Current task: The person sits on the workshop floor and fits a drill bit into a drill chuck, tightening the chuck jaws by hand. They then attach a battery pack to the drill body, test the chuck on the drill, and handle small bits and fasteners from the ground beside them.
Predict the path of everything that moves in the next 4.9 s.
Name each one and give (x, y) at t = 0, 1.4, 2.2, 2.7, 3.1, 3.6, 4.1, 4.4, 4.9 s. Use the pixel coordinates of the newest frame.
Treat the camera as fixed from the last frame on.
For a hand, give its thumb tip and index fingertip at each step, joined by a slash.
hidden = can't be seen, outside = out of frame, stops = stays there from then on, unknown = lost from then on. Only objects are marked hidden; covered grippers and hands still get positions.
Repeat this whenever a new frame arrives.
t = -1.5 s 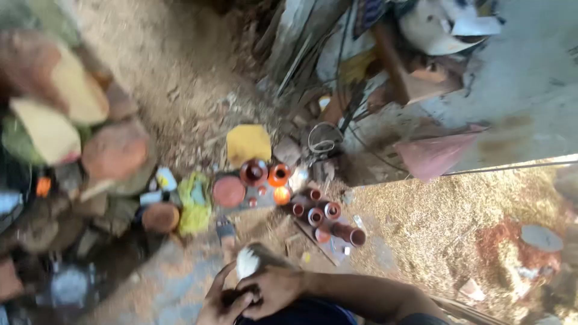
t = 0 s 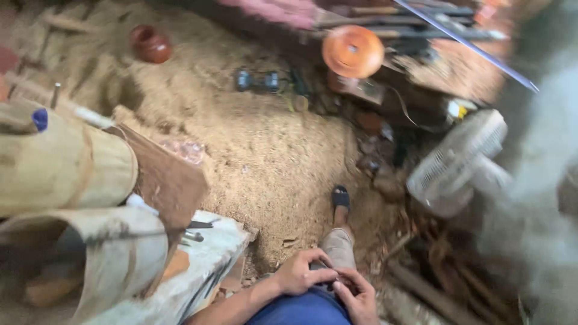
dark metal drill chuck: (326, 283) (283, 242) (236, 204) (342, 212) (367, 319) outside hidden hidden hidden
T-shaped chuck key: hidden hidden (257, 235) (324, 236) outside outside outside hidden hidden
left hand: (332, 277)/(329, 269) (286, 227)/(296, 242) (237, 192)/(255, 187) (342, 210)/(357, 205) (390, 315)/(384, 320) outside outside outside outside
right hand: (337, 285)/(337, 272) (373, 116)/(376, 105) (265, 228)/(266, 225) (337, 234)/(336, 231) outside outside outside outside outside

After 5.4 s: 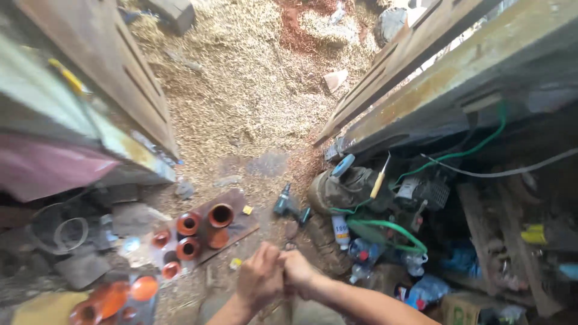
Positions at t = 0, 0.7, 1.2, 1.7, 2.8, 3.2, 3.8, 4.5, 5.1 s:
dark metal drill chuck: hidden (267, 262) (247, 297) (257, 310) (264, 297) (262, 299) (258, 300) (260, 305) (263, 301)
T-shaped chuck key: hidden hidden (274, 262) (269, 292) hidden hidden hidden (274, 294) (270, 290)
left hand: (283, 262)/(278, 255) (252, 249)/(263, 252) (240, 285)/(239, 289) (246, 298)/(256, 293) (257, 296)/(261, 289) (260, 290)/(262, 289) (246, 297)/(256, 291) (251, 294)/(263, 293) (255, 292)/(255, 285)
right hand: (277, 259)/(271, 270) (261, 251)/(268, 250) (271, 256)/(277, 262) (265, 290)/(270, 298) (268, 282)/(271, 292) (265, 285)/(266, 289) (266, 280)/(272, 287) (270, 285)/(275, 296) (269, 288)/(274, 292)

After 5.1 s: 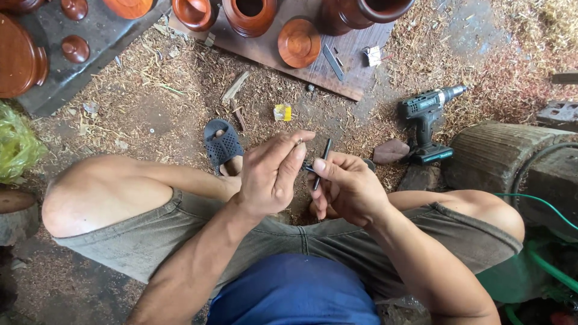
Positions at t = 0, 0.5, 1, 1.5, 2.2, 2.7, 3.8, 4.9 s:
dark metal drill chuck: (293, 172) (296, 169) (284, 170) (302, 194) (282, 175) hidden (274, 173) (286, 184)
T-shaped chuck key: (319, 167) (306, 175) (326, 169) (348, 174) (326, 181) (320, 197) (301, 165) hidden
thin silver drill bit: (301, 142) (300, 137) hidden hidden (286, 151) hidden hidden (275, 156)
left hand: (299, 145)/(308, 132) (301, 143)/(303, 151) (286, 138)/(304, 145) (310, 164)/(310, 164) (277, 152)/(292, 147) (289, 188)/(298, 176) (274, 137)/(288, 144) (270, 161)/(296, 170)
right hand: (322, 162)/(320, 176) (310, 181)/(309, 163) (323, 165)/(322, 168) (324, 170)/(324, 173) (326, 185)/(325, 175) (321, 193)/(315, 187) (308, 188)/(307, 157) (304, 188)/(293, 153)

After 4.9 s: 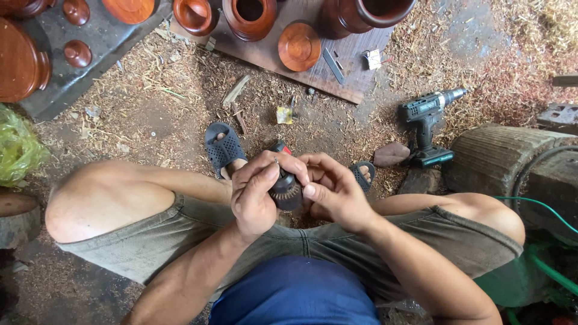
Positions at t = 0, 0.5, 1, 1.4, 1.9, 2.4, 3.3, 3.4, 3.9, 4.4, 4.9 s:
dark metal drill chuck: (286, 190) (320, 191) (319, 188) (318, 195) (322, 200) (318, 194) (322, 189) (325, 187) (312, 171) (308, 184) (313, 207)
thin silver drill bit: (276, 162) (295, 192) (300, 179) (309, 183) (310, 189) (310, 184) hidden hidden hidden (342, 80) (342, 80)
short metal bit: (340, 65) (340, 65) (340, 65) (340, 65) (340, 65) (340, 65) (340, 65) (340, 65) (341, 86) (344, 119) (349, 176)
left hand: (271, 167)/(297, 176) (315, 208)/(327, 164) (323, 205)/(324, 171) (315, 210)/(320, 177) (327, 225)/(332, 188) (321, 219)/(326, 181) (338, 189)/(343, 186) (340, 184)/(343, 184) (326, 169)/(325, 162) (318, 190)/(323, 169) (320, 224)/(334, 201)
right hand: (304, 193)/(293, 158) (343, 196)/(321, 164) (314, 202)/(340, 178) (346, 196)/(320, 185) (347, 206)/(319, 176) (342, 197)/(314, 188) (387, 81)/(380, 88) (377, 87)/(375, 87) (336, 63)/(337, 61) (363, 149)/(361, 151) (351, 196)/(354, 194)

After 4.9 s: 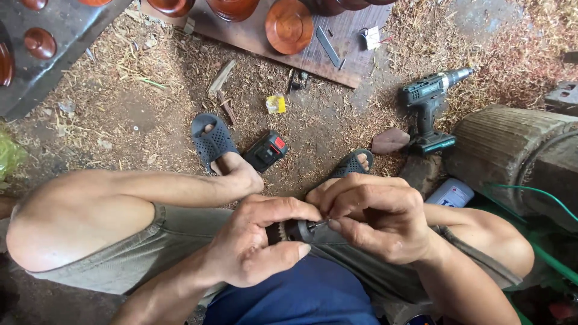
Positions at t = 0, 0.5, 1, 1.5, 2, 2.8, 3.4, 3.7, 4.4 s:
dark metal drill chuck: (291, 232) (298, 218) (293, 188) (313, 198) (308, 184) (385, 185) (383, 202) (369, 212) (365, 212)
short metal bit: (321, 223) (320, 210) (276, 174) (281, 192) (270, 180) (389, 170) (393, 197) (369, 224) (364, 226)
small pale wood sliver: hidden hidden hidden hidden hidden hidden hidden (338, 204) (340, 218)
left hand: (299, 252)/(315, 223) (307, 238)/(321, 216) (288, 194)/(288, 165) (300, 208)/(300, 182) (301, 195)/(293, 162) (233, 95)/(221, 97) (231, 85)/(229, 87) (320, 198)/(327, 194) (335, 214)/(340, 207)
right hand: (332, 222)/(336, 220) (347, 212)/(338, 183) (314, 202)/(311, 167) (319, 222)/(328, 179) (346, 195)/(318, 163) (408, 184)/(377, 165) (410, 204)/(373, 185) (395, 219)/(358, 196) (372, 223)/(351, 192)

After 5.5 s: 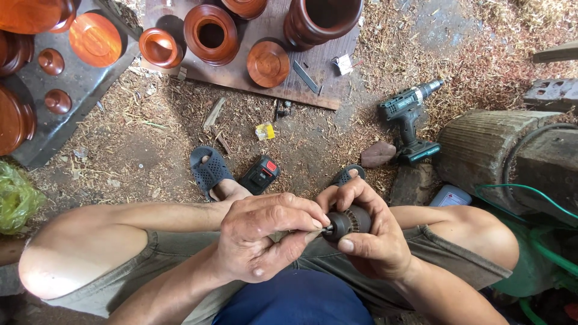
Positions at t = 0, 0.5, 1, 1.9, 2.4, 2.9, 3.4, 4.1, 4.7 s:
dark metal drill chuck: (346, 224) (346, 228) (349, 231) (349, 231) (348, 232) (347, 235) (347, 238) (348, 246) (352, 242)
short metal bit: (326, 229) (327, 233) (327, 236) (325, 235) (327, 234) (327, 237) (325, 239) (327, 244) (330, 242)
small pale wood sliver: (315, 234) (316, 240) (315, 242) (313, 242) (315, 238) (313, 243) (312, 245) (316, 250) (317, 250)
left hand: (312, 231)/(309, 226) (315, 238)/(312, 232) (312, 237)/(309, 233) (312, 240)/(310, 233) (312, 238)/(309, 230) (312, 244)/(309, 236) (311, 246)/(308, 238) (316, 252)/(310, 241) (313, 254)/(310, 240)
right hand: (347, 245)/(343, 207) (342, 255)/(344, 212) (346, 249)/(337, 214) (347, 265)/(336, 206) (343, 253)/(331, 218) (342, 259)/(332, 225) (326, 261)/(336, 222) (335, 268)/(332, 221) (331, 261)/(346, 222)

